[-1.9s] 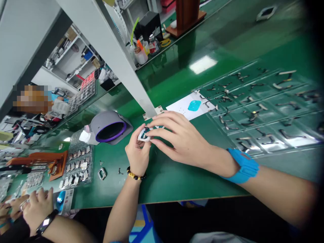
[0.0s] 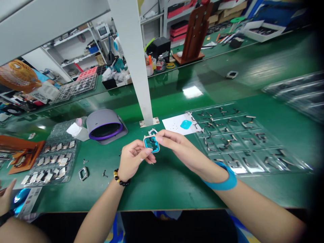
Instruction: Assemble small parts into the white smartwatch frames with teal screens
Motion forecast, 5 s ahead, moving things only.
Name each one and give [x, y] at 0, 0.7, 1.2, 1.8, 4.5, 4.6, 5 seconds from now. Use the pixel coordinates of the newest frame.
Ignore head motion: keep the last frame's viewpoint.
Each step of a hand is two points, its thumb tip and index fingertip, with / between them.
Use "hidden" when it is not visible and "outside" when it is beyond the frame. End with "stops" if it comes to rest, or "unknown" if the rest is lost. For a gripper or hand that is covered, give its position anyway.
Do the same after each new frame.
white smartwatch frame with teal screen: [151, 144] [147, 136] [71, 192] [69, 190] stops
left hand: [153, 148]/[149, 151] [146, 141]/[145, 144] [65, 195]/[71, 204] [124, 224]/[129, 231] [180, 209]/[176, 205] [179, 209]/[176, 206] [182, 215]/[179, 211]
right hand: [156, 137]/[159, 145] [159, 129]/[152, 130] [145, 148]/[143, 145] [142, 160]/[142, 154] [138, 169]/[139, 164] [137, 169]/[138, 165] [172, 223]/[167, 218]

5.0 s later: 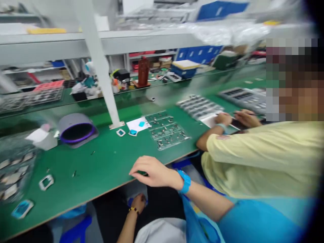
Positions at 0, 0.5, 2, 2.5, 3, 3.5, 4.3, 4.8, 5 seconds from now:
white smartwatch frame with teal screen: [133, 133] [133, 133] [131, 162] [125, 161] [128, 162] stops
small black flex cable: hidden hidden hidden hidden hidden [144, 146] [130, 174] [134, 178] [139, 179]
left hand: [149, 199]/[147, 198] [148, 199]/[145, 200] [134, 168]/[130, 153] [128, 165]/[124, 154] [130, 164]/[127, 154] [126, 165]/[124, 156] [129, 175]/[128, 172] [131, 180]/[132, 176] [137, 182]/[138, 177]
right hand: [132, 173]/[130, 175] [153, 160]/[152, 153] [137, 165]/[134, 165] [160, 142]/[159, 141] [156, 134]/[159, 136] [146, 146]/[146, 148] [133, 176]/[131, 175] [135, 177]/[134, 179] [138, 181]/[139, 181]

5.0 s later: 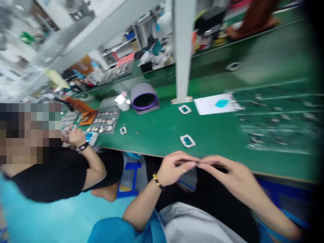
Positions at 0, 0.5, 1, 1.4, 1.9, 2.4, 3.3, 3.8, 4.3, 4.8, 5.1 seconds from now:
small black flex cable: [198, 163] [203, 172] [203, 181] [204, 188] [206, 194] [205, 196] [204, 181] [210, 155] [207, 139] [192, 137] hidden
left hand: [196, 165]/[197, 161] [201, 182]/[199, 172] [207, 194]/[200, 181] [209, 195]/[201, 186] [206, 196]/[203, 192] [207, 203]/[200, 193] [199, 180]/[203, 184] [182, 130]/[186, 128] [183, 144]/[198, 131] [189, 144]/[188, 134] [187, 143]/[187, 134]
right hand: [197, 165]/[197, 165] [172, 165]/[174, 167] [187, 173]/[191, 177] [202, 188]/[202, 184] [205, 196]/[206, 192] [205, 199]/[206, 194] [210, 181]/[209, 184] [214, 157]/[214, 157] [209, 139]/[208, 137] [194, 138]/[193, 140] [187, 140]/[185, 142]

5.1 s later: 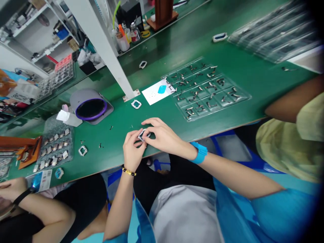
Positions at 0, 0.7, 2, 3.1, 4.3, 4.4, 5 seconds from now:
right hand: [145, 136]/[144, 138] [142, 136]/[142, 138] [142, 135]/[142, 139] [144, 134]/[140, 136] [145, 134]/[140, 133] stops

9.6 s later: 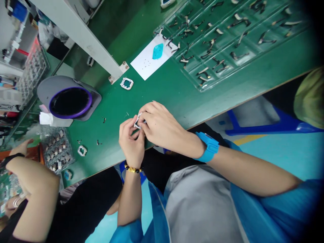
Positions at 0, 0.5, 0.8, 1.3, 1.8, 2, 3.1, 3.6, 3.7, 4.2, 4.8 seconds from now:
white smartwatch frame with teal screen: [138, 122] [138, 122] [138, 122] [138, 122] [139, 122] [139, 121] [139, 121] [139, 123] [139, 122] [136, 126] [143, 160]
left hand: [144, 127]/[138, 117] [145, 127]/[138, 117] [145, 127]/[138, 117] [144, 126]/[138, 117] [145, 126]/[138, 117] [144, 126]/[138, 117] [144, 127]/[139, 117] [144, 127]/[138, 118] [144, 127]/[138, 117] [145, 133]/[131, 120] [145, 171]/[141, 161]
right hand: [143, 120]/[141, 125] [144, 122]/[140, 125] [143, 122]/[139, 124] [142, 121]/[140, 124] [142, 121]/[141, 125] [141, 120]/[140, 124] [141, 121]/[140, 125] [140, 122]/[139, 127] [140, 122]/[140, 126] [143, 130]/[133, 124] [149, 172]/[148, 162]

